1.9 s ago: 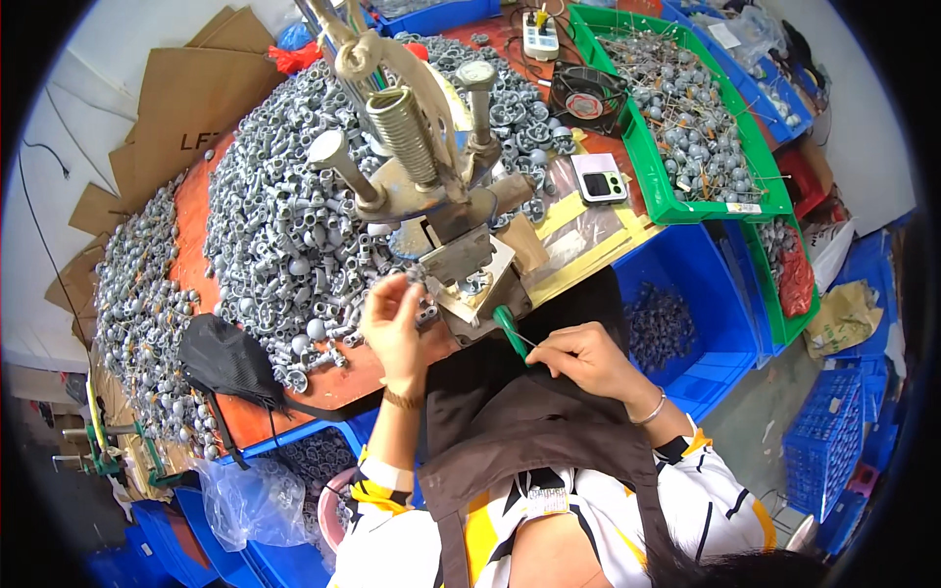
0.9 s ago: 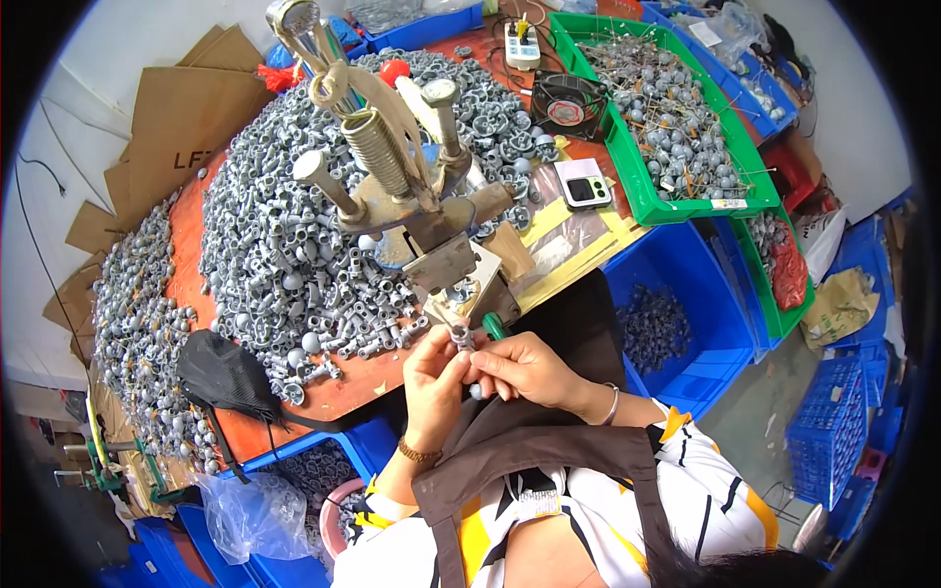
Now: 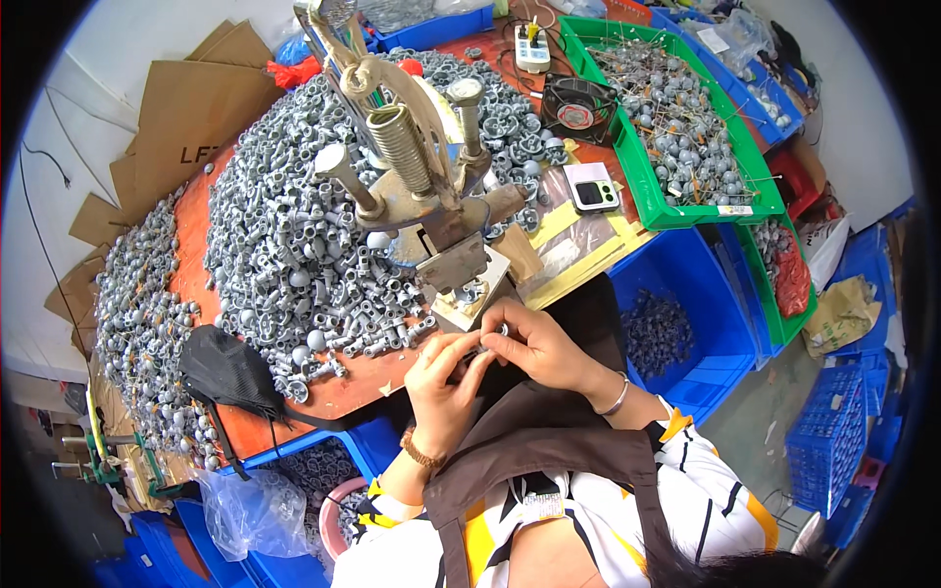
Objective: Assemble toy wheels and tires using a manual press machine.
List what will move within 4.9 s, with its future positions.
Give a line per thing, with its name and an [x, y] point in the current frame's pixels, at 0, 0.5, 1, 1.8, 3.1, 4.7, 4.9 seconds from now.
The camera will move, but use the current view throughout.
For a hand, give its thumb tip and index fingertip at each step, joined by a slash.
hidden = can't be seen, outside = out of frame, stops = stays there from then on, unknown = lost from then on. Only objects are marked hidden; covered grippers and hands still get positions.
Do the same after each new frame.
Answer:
press lever with red knob: [440, 109] [440, 109] [454, 128] [594, 267] [444, 118] stops
gray plastic socket piece: [494, 335] [463, 297] [473, 288] [473, 290] [706, 303] hidden hidden
wire with gray ball end: [497, 341] [469, 305] [467, 297] [462, 300] [718, 332] hidden hidden
left hand: [487, 355]/[477, 334] [462, 307]/[452, 295] [465, 311]/[463, 294] [467, 305]/[461, 295] [372, 259]/[374, 237] [456, 305]/[445, 293] [462, 302]/[448, 293]
right hand: [487, 339]/[489, 334] [479, 304]/[490, 302] [480, 125]/[463, 119] [555, 191]/[569, 232] [741, 285]/[745, 286] [650, 126]/[651, 123] [653, 135]/[646, 129]

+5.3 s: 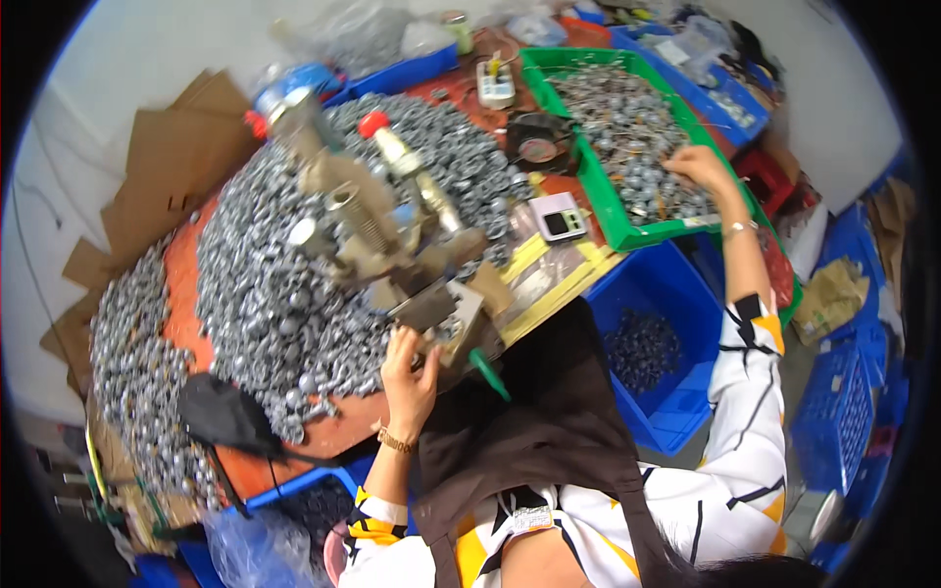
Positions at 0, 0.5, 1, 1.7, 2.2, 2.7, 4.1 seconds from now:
gray plastic socket piece: hidden [350, 321] [410, 352] [422, 351] [427, 358] [458, 372] [447, 332]
wire with gray ball end: [669, 166] [608, 357] [499, 373] [494, 380] [485, 374] [483, 369] [467, 347]
left hand: [432, 346]/[419, 329] [364, 331]/[353, 322] [407, 368]/[402, 351] [409, 363]/[415, 351] [412, 365]/[422, 355] [439, 376]/[452, 361] [440, 349]/[436, 334]
right hand: [669, 163]/[674, 167] [617, 325]/[611, 332] [513, 381]/[516, 378] [497, 382]/[520, 392] [496, 381]/[495, 371] [488, 378]/[481, 371] [474, 337]/[481, 332]

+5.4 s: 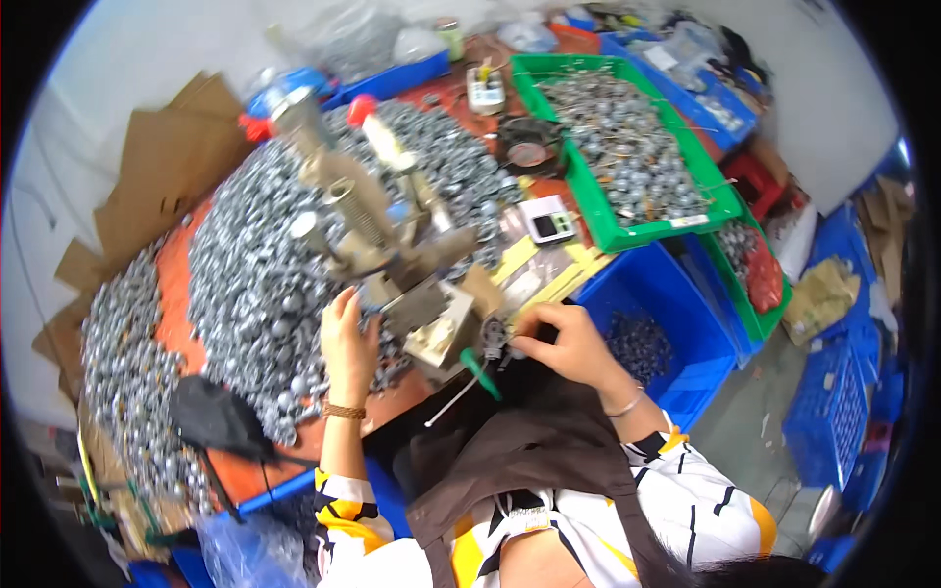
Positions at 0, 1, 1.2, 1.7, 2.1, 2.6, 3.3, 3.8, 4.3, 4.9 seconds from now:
gray plastic socket piece: hidden hidden hidden hidden hidden [412, 365] [466, 358] [461, 338] [444, 339] [439, 328]
wire with gray ball end: hidden [654, 94] [666, 100] [702, 118] [596, 394] [461, 368] [481, 368] [471, 346] [454, 347] [447, 336]
left hand: [373, 318]/[360, 298] [447, 336]/[421, 320] [453, 330]/[427, 314] [378, 376]/[365, 362] [400, 376]/[400, 359] [426, 372]/[407, 350] [458, 387]/[469, 364] [387, 372]/[376, 341] [446, 365]/[430, 344] [438, 342]/[426, 331]
right hand: [523, 343]/[531, 336] [652, 70]/[649, 74] [673, 65]/[668, 68] [734, 118]/[729, 101] [598, 345]/[583, 343] [489, 369]/[502, 371] [478, 358]/[481, 371] [471, 335]/[474, 326] [461, 349]/[463, 343] [460, 331]/[460, 311]

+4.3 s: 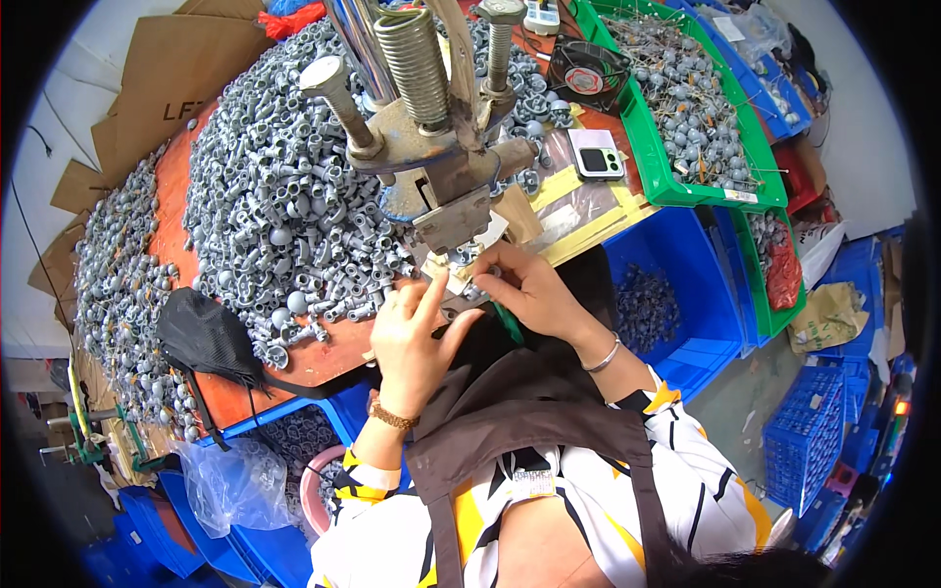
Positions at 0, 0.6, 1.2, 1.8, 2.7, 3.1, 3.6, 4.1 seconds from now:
press lever with red knob: hidden hidden [500, 15] [445, 74] stops
wire with gray ball end: [473, 279] [466, 266] [452, 265] [437, 277] hidden hidden hidden hidden
wire with gray ball end: hidden hidden hidden hidden hidden [660, 118] [736, 47] [743, 41]
left hand: [462, 299]/[448, 273] [454, 271]/[443, 257] [454, 272]/[441, 260] [407, 282]/[395, 261] [445, 280]/[447, 269] [457, 264]/[456, 256] [465, 269]/[464, 258] [451, 288]/[450, 262]
right hand: [482, 283]/[484, 277] [483, 263]/[486, 239] [493, 10]/outside [523, 251]/[534, 227] [682, 109]/[690, 109] [655, 117]/[677, 122] [756, 20]/[750, 34] [775, 38]/[770, 46]

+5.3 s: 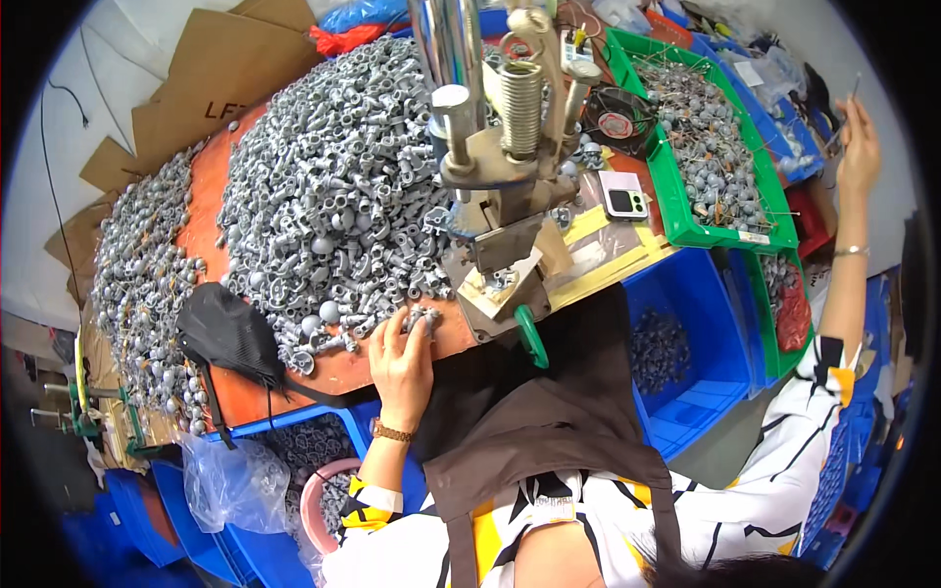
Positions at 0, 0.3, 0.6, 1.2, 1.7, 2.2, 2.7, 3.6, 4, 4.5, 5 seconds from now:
press lever with red knob: [501, 110] [501, 110] [501, 110] [501, 110] [501, 110] [501, 110] [501, 110] [501, 110] [501, 110] [626, 310] [521, 93]
gray plastic socket piece: [422, 316] [424, 308] [425, 300] [441, 311] [470, 304] [494, 327] [545, 329] [493, 283] [493, 280] [503, 281] [501, 281]
wire with gray ball end: [840, 129] [796, 177] [842, 154] [686, 311] [509, 321] [504, 338] [530, 336] [496, 291] [485, 288] [493, 291] [472, 301]
left hand: [426, 341]/[428, 323] [437, 320]/[432, 303] [442, 320]/[444, 299] [440, 313]/[449, 294] [455, 304]/[467, 281] [482, 336]/[493, 309] [470, 353]/[485, 340] [491, 294]/[478, 282] [492, 297]/[484, 283] [493, 298]/[485, 283] [425, 264]/[415, 248]
right hand: [855, 105]/[850, 93] [837, 120]/[833, 119] [865, 125]/[857, 128] [680, 269]/[688, 286] [521, 330]/[539, 341] [510, 340]/[510, 343] [552, 314]/[553, 314] [504, 298]/[507, 275] [563, 169]/[551, 164] [603, 355]/[621, 340] [517, 309]/[526, 294]

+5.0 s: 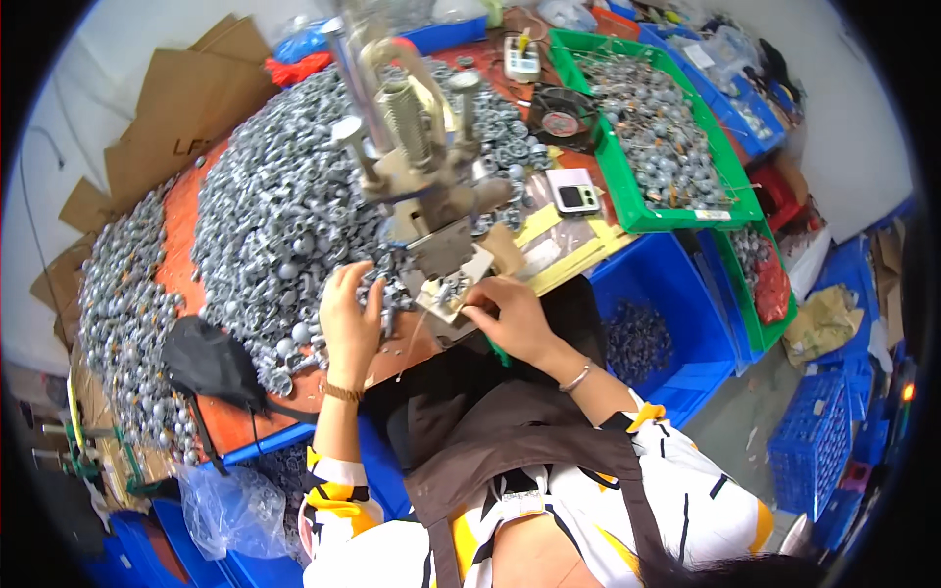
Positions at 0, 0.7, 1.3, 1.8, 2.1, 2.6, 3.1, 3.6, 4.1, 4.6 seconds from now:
gray plastic socket piece: hidden hidden hidden hidden hidden [371, 274] [412, 302] [457, 329] [487, 307] [448, 300]
wire with gray ball end: hidden [655, 155] [687, 122] [624, 320] [567, 317] [535, 325] [459, 326] [466, 334] [463, 312] [452, 307]
left hand: [379, 282]/[368, 268] [376, 265]/[376, 244] [429, 313]/[418, 290] [444, 307]/[422, 286] [377, 295]/[377, 276] [381, 283]/[378, 271] [405, 314]/[401, 292] [458, 340]/[456, 318] [379, 330]/[379, 310] [446, 319]/[438, 308]
right hand: [472, 314]/[479, 299] [653, 153]/[656, 159] [700, 89]/[699, 100] [682, 258]/[674, 287] [596, 332]/[591, 338] [558, 330]/[557, 337] [476, 334]/[491, 335] [474, 335]/[481, 337] [496, 300]/[497, 295] [463, 309]/[467, 297]

